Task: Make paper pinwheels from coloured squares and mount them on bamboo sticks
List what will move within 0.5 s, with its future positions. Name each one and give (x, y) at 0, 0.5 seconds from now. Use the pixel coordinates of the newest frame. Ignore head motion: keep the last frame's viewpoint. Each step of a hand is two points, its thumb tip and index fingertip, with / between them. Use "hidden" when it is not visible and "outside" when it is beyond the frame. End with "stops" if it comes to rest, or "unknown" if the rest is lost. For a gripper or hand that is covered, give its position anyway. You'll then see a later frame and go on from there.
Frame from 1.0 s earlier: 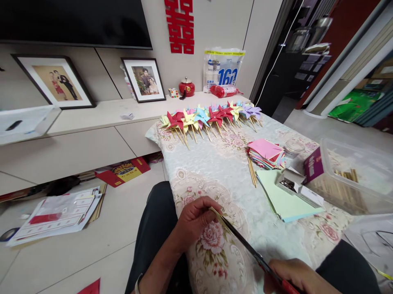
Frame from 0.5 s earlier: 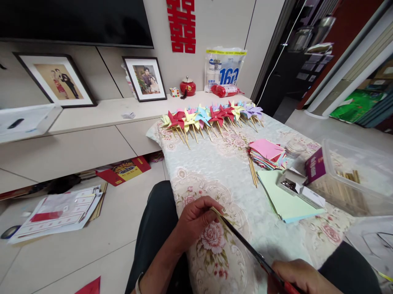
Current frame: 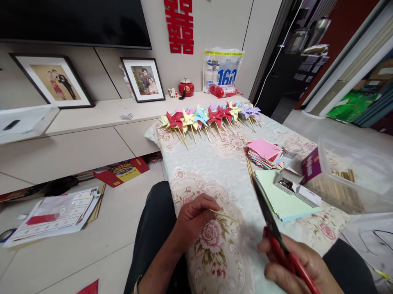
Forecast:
red-handled scissors: (274, 235) (258, 212)
left hand: (215, 212)/(219, 212) (228, 218)/(224, 214)
right hand: (265, 271)/(258, 257) (237, 226)/(238, 216)

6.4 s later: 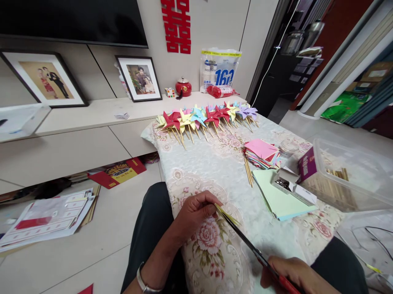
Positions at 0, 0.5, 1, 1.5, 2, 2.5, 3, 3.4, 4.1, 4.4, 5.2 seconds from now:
red-handled scissors: hidden hidden (287, 234) (278, 200) stops
yellow paper square: (224, 214) (224, 213) (223, 209) (222, 200) (226, 164) (227, 169) (229, 171) (225, 176) (221, 174) (221, 177) (222, 174)
left hand: (219, 207)/(220, 208) (219, 206)/(220, 207) (216, 203)/(217, 204) (217, 197)/(216, 198) (225, 165)/(219, 163) (224, 169)/(223, 165) (230, 175)/(228, 172) (226, 170)/(229, 170) (225, 169)/(225, 170) stops

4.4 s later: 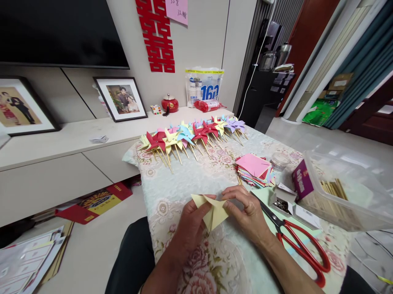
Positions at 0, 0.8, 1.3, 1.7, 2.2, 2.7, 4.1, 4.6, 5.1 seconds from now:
yellow paper square: (212, 210) (214, 206) (220, 206) (220, 220) (217, 206) (220, 223) (219, 186) stops
left hand: (215, 201)/(215, 199) (216, 203)/(217, 199) (219, 211)/(224, 206) (221, 213)/(220, 204) (218, 207)/(214, 197) (210, 201)/(218, 199) (222, 188)/(219, 183) stops
right hand: (225, 201)/(222, 202) (220, 205)/(220, 199) (227, 197)/(227, 187) (223, 207)/(220, 192) (224, 202)/(223, 182) (223, 212)/(220, 190) (227, 200)/(222, 192) (225, 201)/(218, 202) (225, 199)/(226, 203)

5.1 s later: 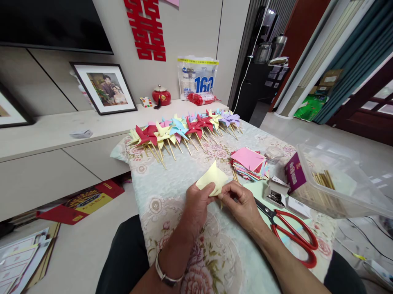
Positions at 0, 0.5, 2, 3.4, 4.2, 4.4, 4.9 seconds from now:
yellow paper square: (214, 180) (217, 180) (222, 192) (225, 188) (217, 186) (211, 183) (212, 184)
left hand: (220, 182)/(216, 176) (221, 184)/(218, 177) (221, 190)/(214, 181) (227, 189)/(226, 182) (218, 186)/(218, 181) (215, 183)/(214, 179) (215, 185)/(215, 179)
right hand: (220, 194)/(221, 198) (220, 193)/(225, 197) (236, 178)/(236, 168) (226, 187)/(234, 167) (237, 184)/(236, 180) (228, 191)/(220, 193) (223, 197)/(215, 198)

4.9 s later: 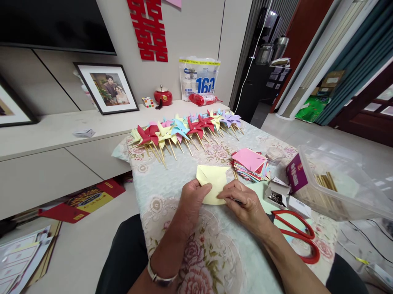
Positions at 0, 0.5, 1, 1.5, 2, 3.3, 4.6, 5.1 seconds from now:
yellow paper square: (212, 184) (217, 183) (219, 184) (220, 185) (221, 189) (228, 207) (226, 193) (220, 192)
left hand: (216, 185)/(216, 179) (220, 188)/(220, 183) (223, 191)/(223, 183) (224, 192)/(224, 185) (221, 192)/(224, 187) (223, 212)/(227, 211) (230, 195)/(230, 190) (221, 192)/(223, 188)
right hand: (224, 197)/(215, 198) (220, 196)/(224, 202) (222, 195)/(227, 200) (222, 194)/(228, 201) (237, 183)/(237, 179) (230, 209)/(220, 180) (228, 192)/(234, 171) (231, 187)/(236, 168)

